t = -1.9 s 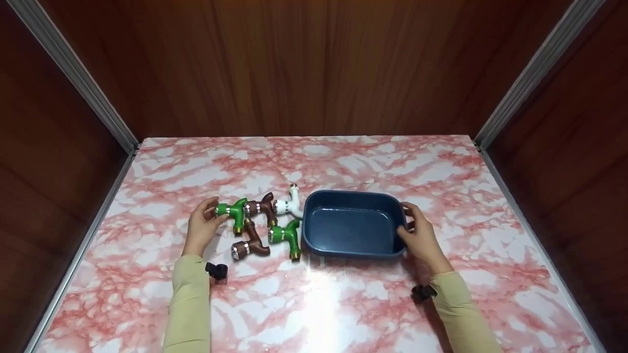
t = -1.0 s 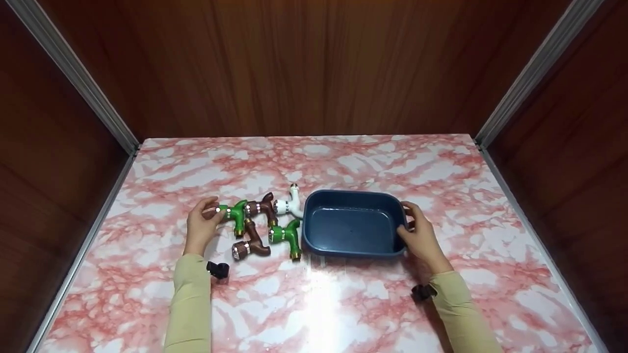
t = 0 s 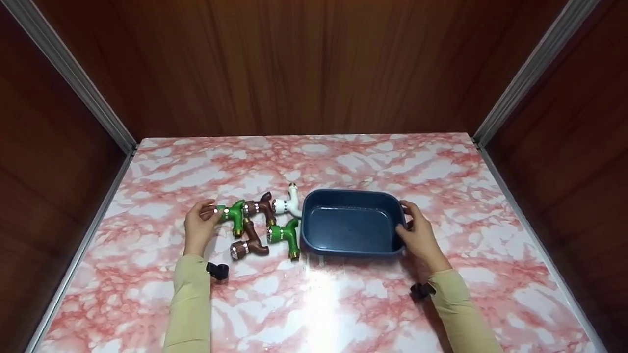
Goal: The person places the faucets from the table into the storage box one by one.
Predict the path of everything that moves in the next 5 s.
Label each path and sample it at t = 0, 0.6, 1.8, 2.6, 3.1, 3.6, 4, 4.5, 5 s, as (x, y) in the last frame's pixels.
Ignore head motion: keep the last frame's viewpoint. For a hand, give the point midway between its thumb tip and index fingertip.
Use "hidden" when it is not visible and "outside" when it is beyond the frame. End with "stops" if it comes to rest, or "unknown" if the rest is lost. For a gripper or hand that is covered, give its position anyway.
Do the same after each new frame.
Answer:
green faucet: (233, 214) (233, 214) (232, 217) (232, 212) (244, 209) (260, 206) (268, 205) (285, 203) (301, 201)
left hand: (223, 203) (224, 202) (221, 206) (220, 200) (231, 196) (249, 194) (257, 193) (273, 192) (290, 188)

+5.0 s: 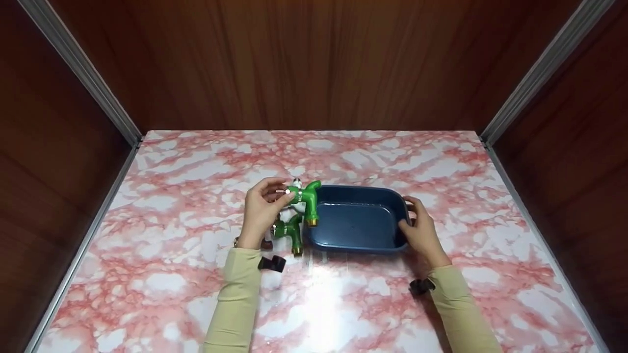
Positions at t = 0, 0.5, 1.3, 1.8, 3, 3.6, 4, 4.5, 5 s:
green faucet: (306, 197) (321, 197) (343, 193) (353, 196) (374, 212) (379, 222) stops
left hand: (295, 184) (310, 183) (332, 179) (344, 182) (367, 198) (373, 207) (373, 211) stops

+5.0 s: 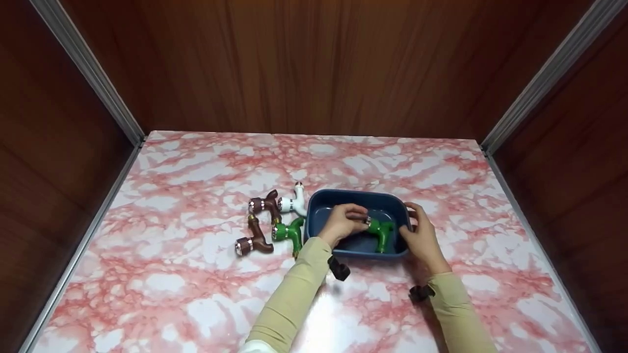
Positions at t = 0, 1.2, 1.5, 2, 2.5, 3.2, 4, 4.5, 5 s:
left hand: (372, 217) (367, 214) (368, 212) (355, 210) (341, 207) (323, 203) (293, 189) (274, 188) (253, 195)

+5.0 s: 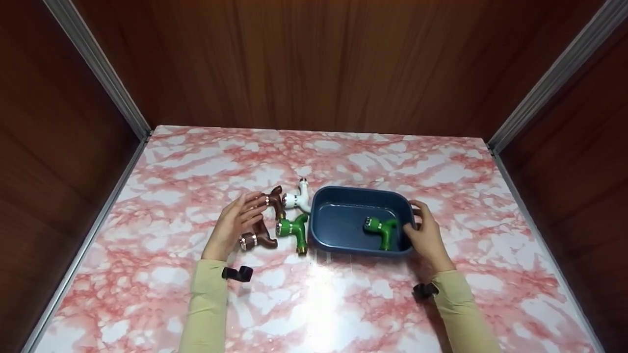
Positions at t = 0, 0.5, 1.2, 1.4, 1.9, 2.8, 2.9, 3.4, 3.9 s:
left hand: (258, 190) (248, 195) (239, 207) (240, 208) (242, 212) (254, 228) stops

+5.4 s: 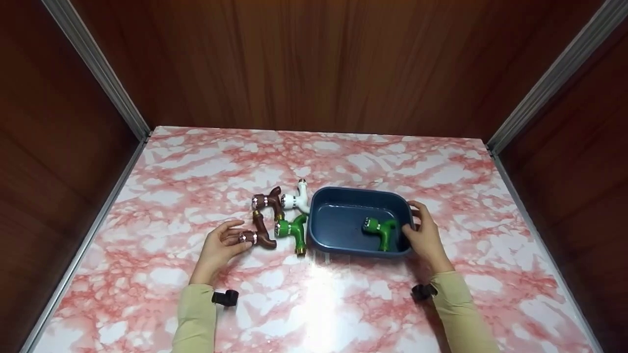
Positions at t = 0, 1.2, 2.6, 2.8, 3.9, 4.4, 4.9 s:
brown faucet: (259, 235) (259, 235) (261, 229) (264, 227) (282, 220) (295, 218) (308, 217)
left hand: (252, 230) (250, 228) (249, 223) (251, 222) (270, 215) (282, 211) (295, 210)

